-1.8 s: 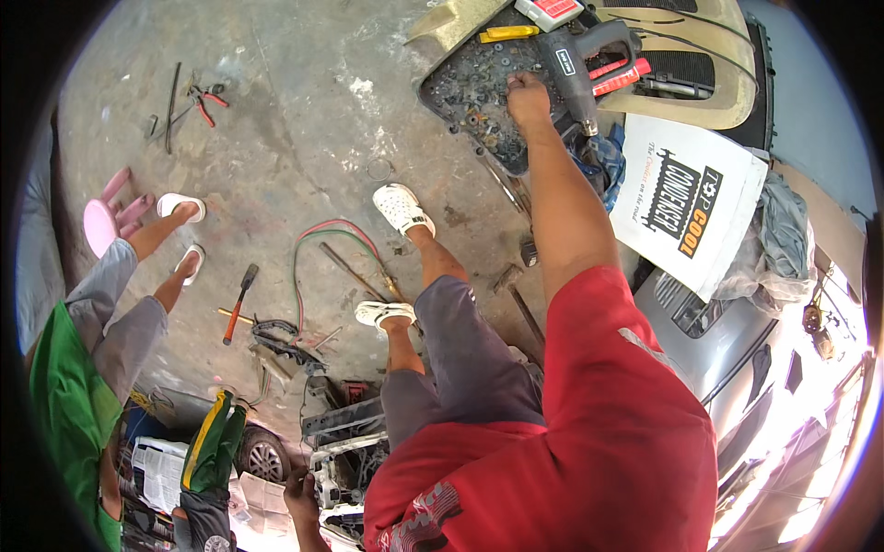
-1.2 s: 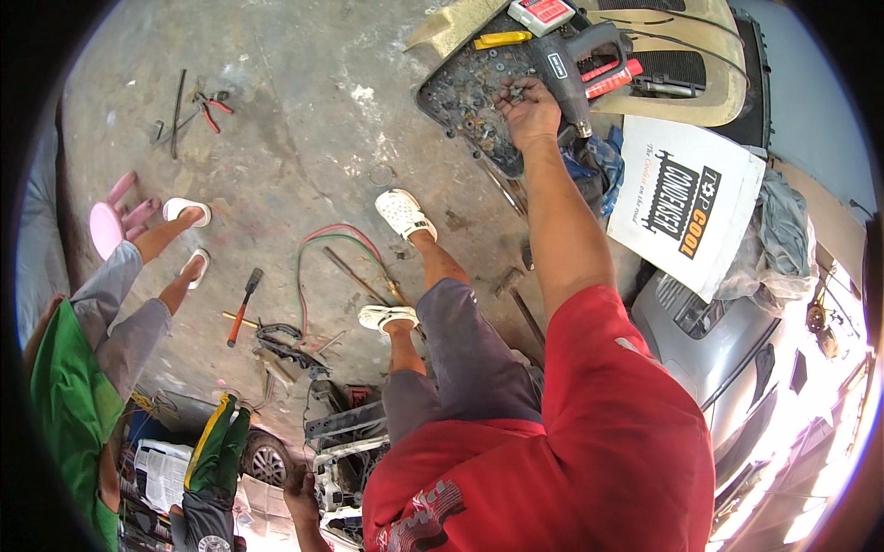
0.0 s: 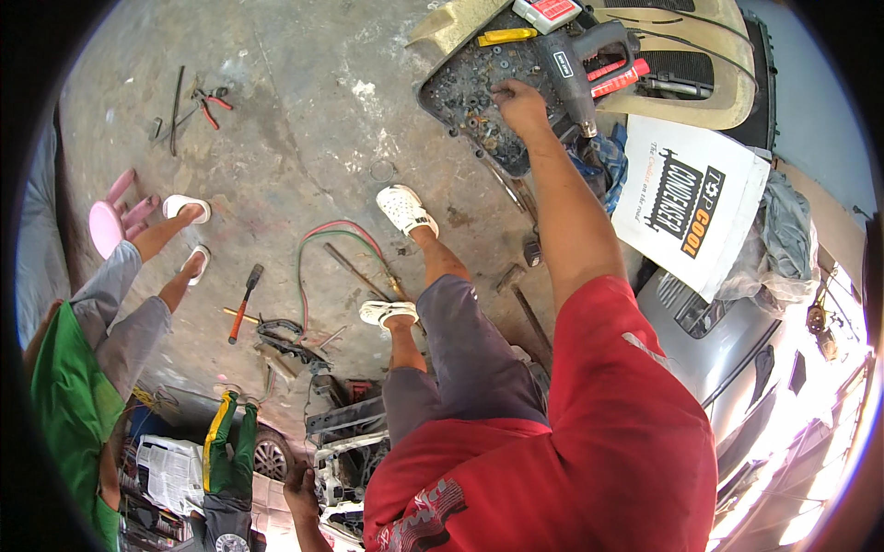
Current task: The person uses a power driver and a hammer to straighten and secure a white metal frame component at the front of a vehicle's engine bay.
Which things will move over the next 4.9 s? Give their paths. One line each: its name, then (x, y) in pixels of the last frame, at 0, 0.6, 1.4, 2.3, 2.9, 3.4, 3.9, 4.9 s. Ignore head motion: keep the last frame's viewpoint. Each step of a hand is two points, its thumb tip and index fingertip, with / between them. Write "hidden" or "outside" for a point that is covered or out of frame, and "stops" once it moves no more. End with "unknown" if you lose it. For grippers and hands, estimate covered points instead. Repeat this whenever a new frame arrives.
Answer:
right hand: (498, 97)/(497, 88) (491, 91)/(495, 88) (510, 100)/(511, 105) (456, 109)/(443, 97) (487, 83)/(492, 59) (487, 76)/(500, 47) (516, 89)/(534, 69) (512, 128)/(523, 108)

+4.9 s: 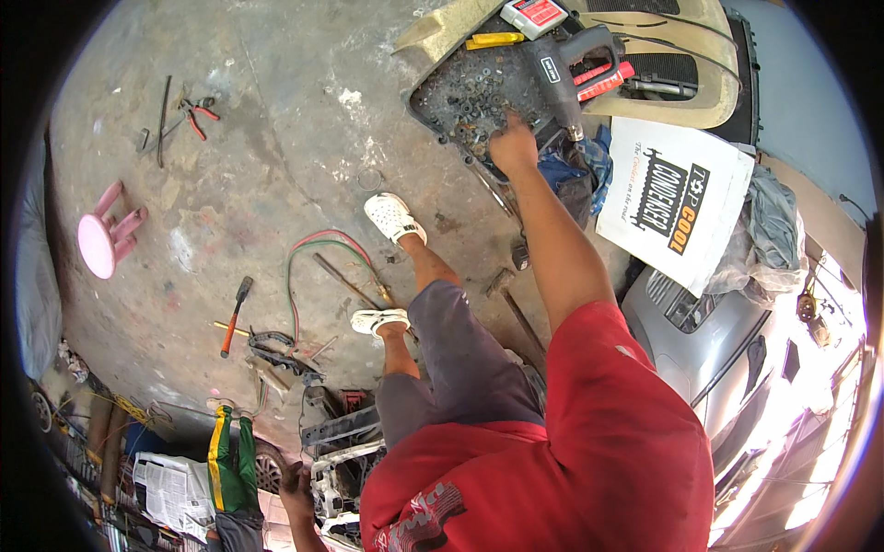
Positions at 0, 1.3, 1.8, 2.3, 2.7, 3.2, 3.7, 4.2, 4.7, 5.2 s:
small metal bolt: hidden (264, 434) (262, 532) (303, 551) (309, 545) (297, 511) (323, 492) (340, 500) (345, 507) (345, 507)
left hand: (302, 471)/(299, 464) (367, 420)/(359, 413) (356, 429)/(356, 424) (382, 486)/(380, 482) (390, 482)/(390, 478) (376, 511)/(374, 513) (338, 511)/(346, 506) (361, 512)/(356, 503) (356, 500)/(353, 492) (348, 495)/(344, 487)
right hand: (498, 132)/(509, 112) (252, 428)/(257, 429) (260, 540)/(251, 525) outside/(300, 548) (309, 548)/(304, 543) (299, 513)/(298, 509) (324, 494)/(323, 490) (341, 500)/(339, 497) (345, 506)/(343, 504) (345, 507)/(343, 505)

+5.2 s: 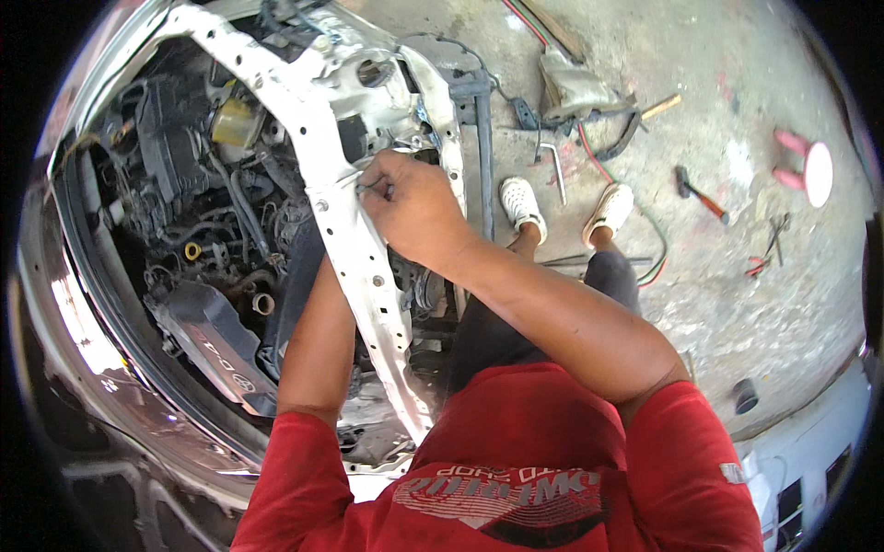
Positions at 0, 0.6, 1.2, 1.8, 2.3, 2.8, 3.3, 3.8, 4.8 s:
small metal bolt: (365, 188) (386, 183) (395, 167) hidden hidden hidden hidden hidden hidden
left hand: (366, 173)/(389, 163) (386, 177)/(417, 167) (396, 169)/(428, 160) (398, 159)/(433, 153) (409, 168)/(441, 154) (401, 175)/(441, 166) (392, 159)/(421, 153) (402, 161)/(430, 155) (408, 181)/(432, 182)
right hand: (369, 193)/(374, 182) (392, 183)/(398, 182) (395, 170)/(408, 194) (402, 172)/(414, 190) (406, 162)/(413, 183) (407, 166)/(414, 187) (392, 171)/(402, 193) (395, 175)/(409, 196) (406, 191)/(419, 179)

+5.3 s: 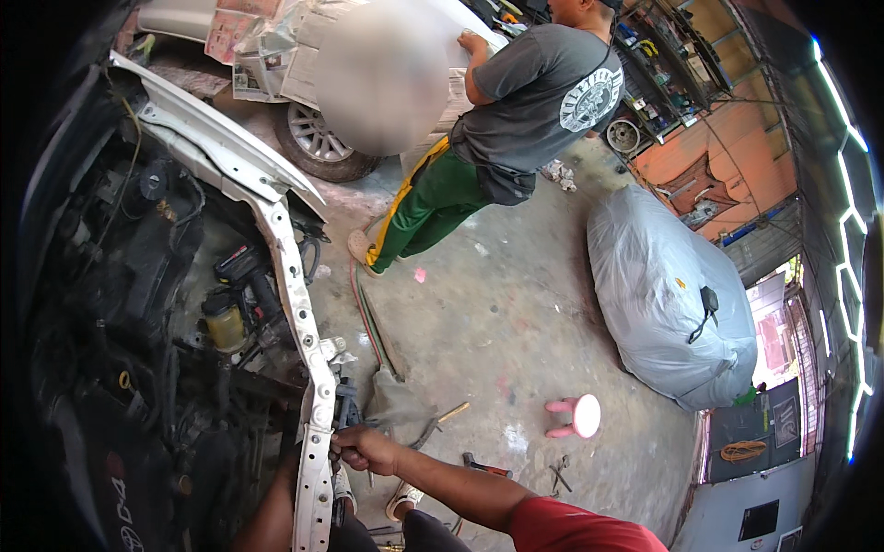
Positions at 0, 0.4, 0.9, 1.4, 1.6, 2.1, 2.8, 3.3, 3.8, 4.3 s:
left hand: (321, 439)/(333, 444) (307, 442)/(312, 440) (238, 493)/(254, 487) unknown
right hand: (332, 437)/(340, 451) (365, 445)/(358, 437) (267, 541)/(238, 521) (380, 493)/(372, 480) (390, 494)/(383, 481) (397, 489)/(393, 474) (472, 522)/(472, 509) (470, 543)/(470, 529) (468, 541)/(466, 527) (459, 537)/(458, 522)

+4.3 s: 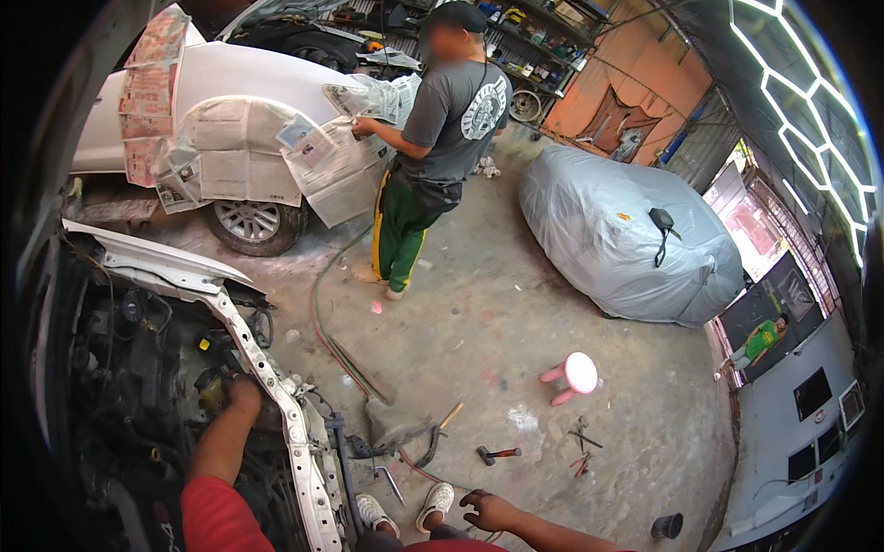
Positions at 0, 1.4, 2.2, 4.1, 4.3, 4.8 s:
cordless impact driver: (229, 364) (463, 511) (441, 503) (380, 452) stops
left hand: (254, 392)/(250, 381) (391, 513)/(366, 475) (386, 529)/(380, 517) (315, 474)/(300, 457) stops
right hand: (467, 517)/(463, 504) (391, 511)/(374, 491) (443, 521)/(417, 495) (372, 476)/(363, 468) stops

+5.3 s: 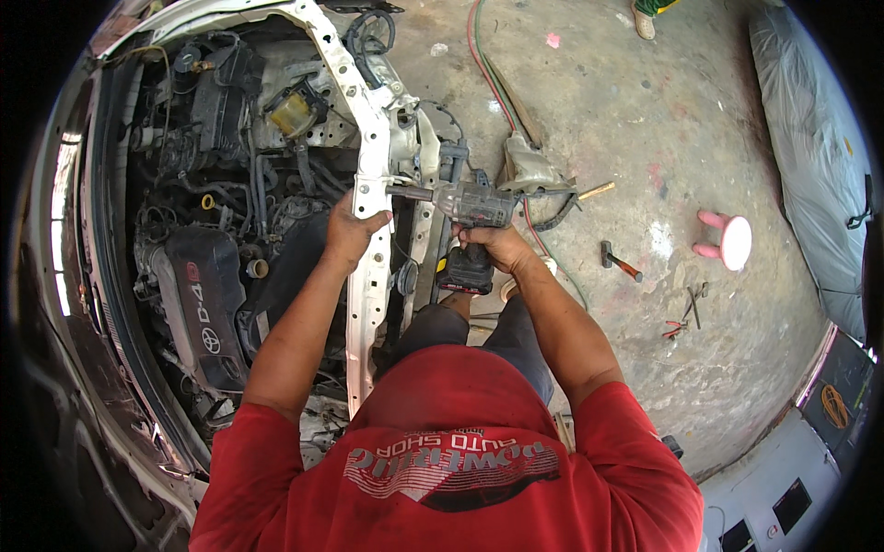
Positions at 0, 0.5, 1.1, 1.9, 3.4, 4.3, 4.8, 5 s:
cordless impact driver: (474, 219) (473, 219) (472, 218) (472, 220) (476, 215) (477, 211) (480, 201) (478, 214)
right hand: (464, 238)/(456, 222) (464, 238)/(456, 222) (462, 236)/(455, 219) (460, 238)/(454, 221) (468, 234)/(461, 213) (467, 229)/(463, 207) (476, 221)/(472, 201) (469, 236)/(466, 212)

